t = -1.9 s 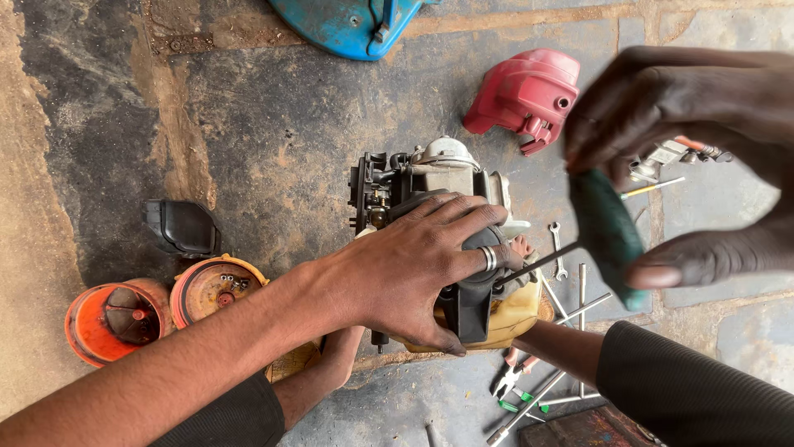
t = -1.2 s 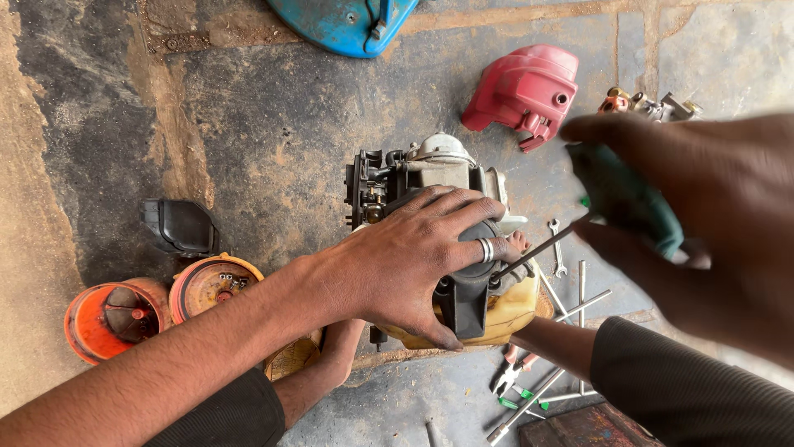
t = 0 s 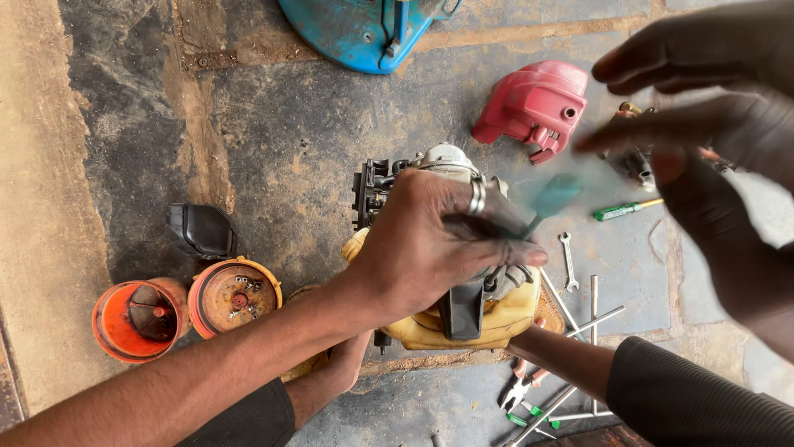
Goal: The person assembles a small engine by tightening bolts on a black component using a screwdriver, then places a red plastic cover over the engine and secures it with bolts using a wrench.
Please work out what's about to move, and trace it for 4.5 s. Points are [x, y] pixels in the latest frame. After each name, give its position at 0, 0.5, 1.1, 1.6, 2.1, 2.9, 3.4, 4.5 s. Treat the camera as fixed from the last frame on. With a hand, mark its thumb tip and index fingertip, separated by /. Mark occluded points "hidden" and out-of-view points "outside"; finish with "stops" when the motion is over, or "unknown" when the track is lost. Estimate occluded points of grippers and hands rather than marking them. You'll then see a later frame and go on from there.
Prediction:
teal T-handle screwdriver: [552, 199] [579, 232] [563, 186] [560, 132] [539, 134] [536, 270] [534, 266] [541, 248]
left hand: [527, 258]/[520, 244] [525, 278]/[554, 266] [547, 260]/[531, 233] [557, 210]/[530, 189] [488, 207]/[515, 177] [467, 277]/[480, 258] [485, 302]/[484, 253] [494, 263]/[519, 228]
right hand: [620, 182]/[599, 142] [582, 202]/[554, 170] [531, 318]/[510, 248] [540, 303]/[513, 257] [551, 326]/[530, 315] [580, 331]/[562, 317] [559, 343]/[541, 300] [563, 278]/[568, 223]

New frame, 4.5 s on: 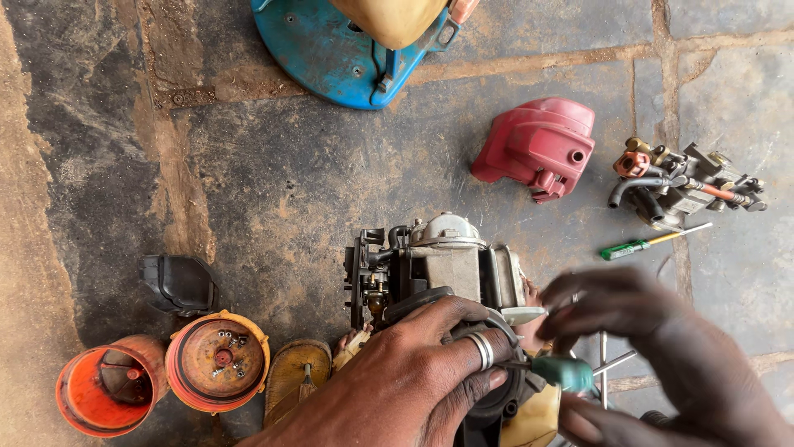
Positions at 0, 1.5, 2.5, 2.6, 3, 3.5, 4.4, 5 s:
teal T-handle screwdriver: [558, 374] [582, 383] [607, 367] [622, 375] [606, 344] [621, 331] [616, 396] [615, 369]
left hand: [503, 389]/[532, 341] [523, 423]/[509, 385] [524, 411]/[476, 391] [522, 414]/[485, 386] [523, 407]/[479, 387] [516, 411]/[482, 386] [479, 382]/[489, 316] [474, 384]/[492, 310]
right hand: [584, 403]/[588, 333] [590, 406]/[577, 341] [598, 396]/[610, 311] [602, 396]/[583, 312] [624, 403]/[553, 322] [615, 425]/[574, 331] [661, 421]/[544, 343] [578, 397]/[557, 327]

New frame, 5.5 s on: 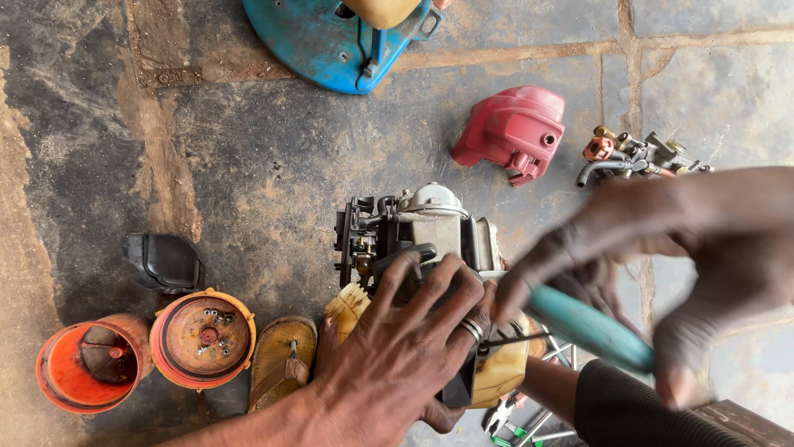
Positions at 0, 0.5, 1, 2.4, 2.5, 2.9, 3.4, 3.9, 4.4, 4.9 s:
teal T-handle screwdriver: [583, 328] [587, 313] [572, 321] [565, 317] [570, 320] [561, 337] [546, 315] [557, 358] [526, 296] [529, 279]
left hand: [444, 430]/[469, 292] [449, 411]/[480, 276] [445, 406]/[469, 294] [452, 400]/[473, 285] [455, 396]/[470, 281] [459, 390]/[466, 289] [465, 390]/[473, 272] [468, 378]/[474, 264] [464, 361]/[461, 257] [461, 357]/[471, 240]
right hand: [621, 405]/[466, 322] [648, 387]/[496, 283] [660, 402]/[506, 296] [515, 349]/[533, 346] [514, 353]/[542, 349] [514, 398]/[518, 330] [510, 288]/[537, 300] [533, 427]/[499, 363] [480, 305]/[498, 283] [490, 282]/[495, 258]

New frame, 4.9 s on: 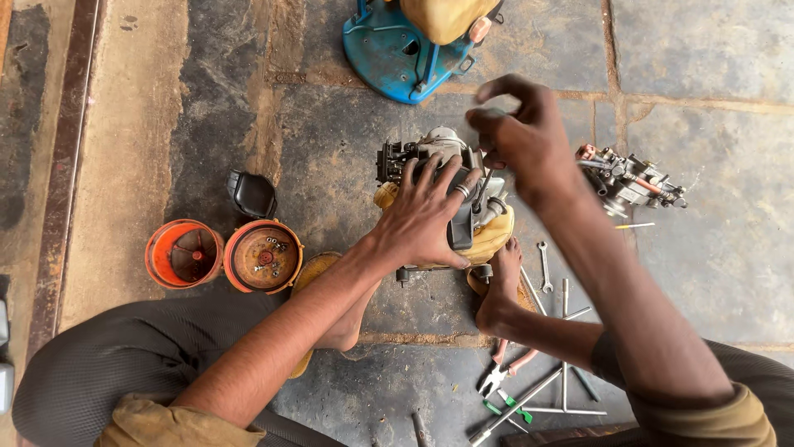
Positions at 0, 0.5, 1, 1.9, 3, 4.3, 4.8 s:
teal T-handle screwdriver: [494, 119] [511, 133] [511, 128] hidden [488, 133] [510, 109] [488, 118]
small engine with yellow tank: [443, 204] [443, 200] [448, 194] [433, 196] [449, 205] [442, 182] [442, 182]
left hand: [460, 274]/[472, 166] [463, 270]/[470, 163] [462, 272]/[475, 161] [468, 268]/[482, 171] [456, 270]/[466, 178] [494, 156]/[503, 153] [486, 155]/[484, 145]
right hand: [472, 118]/[475, 107] [535, 150]/[487, 103] [482, 152]/[524, 114] [467, 141]/[491, 139] [510, 171]/[495, 125] [485, 114]/[474, 78] [485, 95]/[468, 92]

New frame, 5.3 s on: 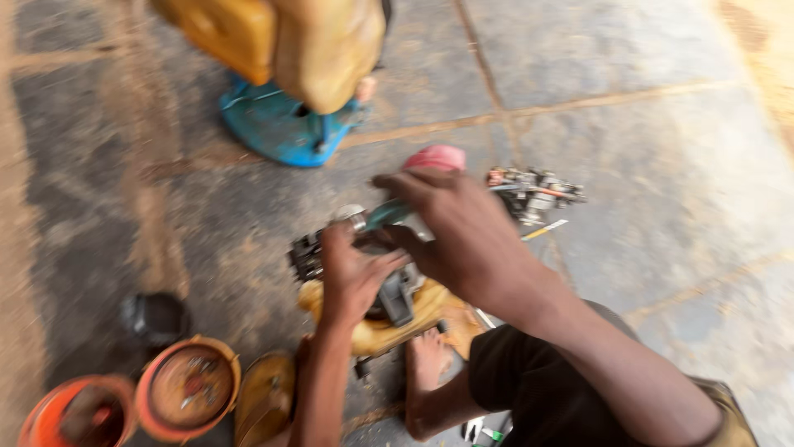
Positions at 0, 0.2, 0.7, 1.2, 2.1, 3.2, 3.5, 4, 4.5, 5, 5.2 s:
teal T-handle screwdriver: [387, 216] [384, 235] [397, 226] [419, 240] [379, 218] [251, 300] [264, 292] [288, 291] [299, 284] [328, 196] [329, 192]
small engine with yellow tank: [370, 283] [370, 283] [370, 283] [370, 283] [370, 283] [370, 283] [382, 295] [377, 281] [385, 282] [413, 209] [422, 209]
left hand: [400, 250]/[385, 228] [386, 263]/[381, 258] [402, 265]/[398, 252] [433, 265]/[423, 251] [409, 261]/[401, 248] [297, 316]/[285, 308] [280, 294]/[285, 296] [301, 296]/[316, 288] [307, 292]/[330, 280] [332, 213]/[353, 214] [337, 210]/[355, 208]
right hand: [387, 242]/[371, 193] [408, 248]/[393, 232] [398, 239]/[398, 198] [459, 240]/[425, 209] [415, 291]/[407, 273] [511, 323]/[509, 310] [487, 273]/[472, 265] [451, 251]/[432, 256] [449, 251]/[423, 261] [465, 213]/[449, 212] [488, 195]/[465, 196]

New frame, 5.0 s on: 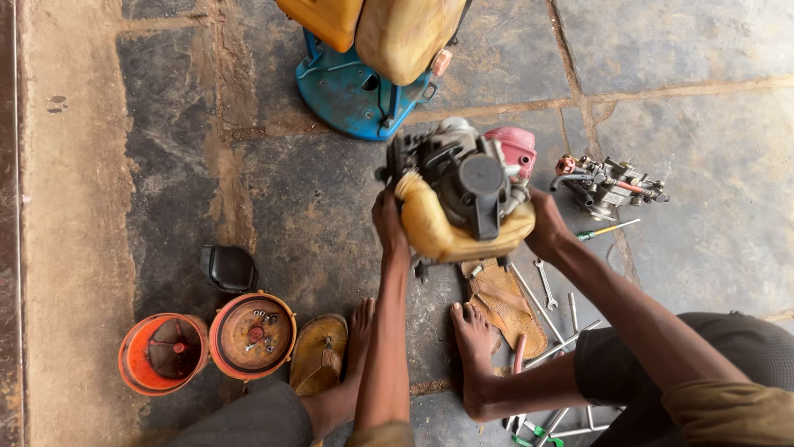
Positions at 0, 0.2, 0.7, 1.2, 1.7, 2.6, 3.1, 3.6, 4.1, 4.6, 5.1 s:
teal T-handle screwdriver: [382, 175] [385, 170] [373, 212] [364, 245] [357, 271] [347, 301] [349, 292] [357, 304] [363, 301] [366, 275] [383, 285]
small engine with yellow tank: [462, 191] [472, 190] [382, 287] [429, 273] [418, 285] [406, 295] [409, 291] [417, 297] stops
left hand: [386, 191]/[404, 194] [391, 187]/[408, 186] [378, 247]/[396, 252] [363, 261]/[377, 267] [359, 280]/[365, 287] [376, 298]/[344, 302] [380, 295]/[358, 301] [392, 316]/[367, 309] [398, 332]/[373, 314] [388, 293]/[378, 296] [398, 303]/[400, 294]
right hand: [513, 196]/[497, 195] [538, 178]/[514, 179] [450, 261]/[439, 256] [471, 259]/[465, 254] [459, 265]/[453, 265] [457, 274]/[458, 292] [457, 287]/[463, 288] [458, 307]/[460, 286] [467, 298]/[464, 295] [470, 308]/[461, 302] [458, 322]/[456, 312]

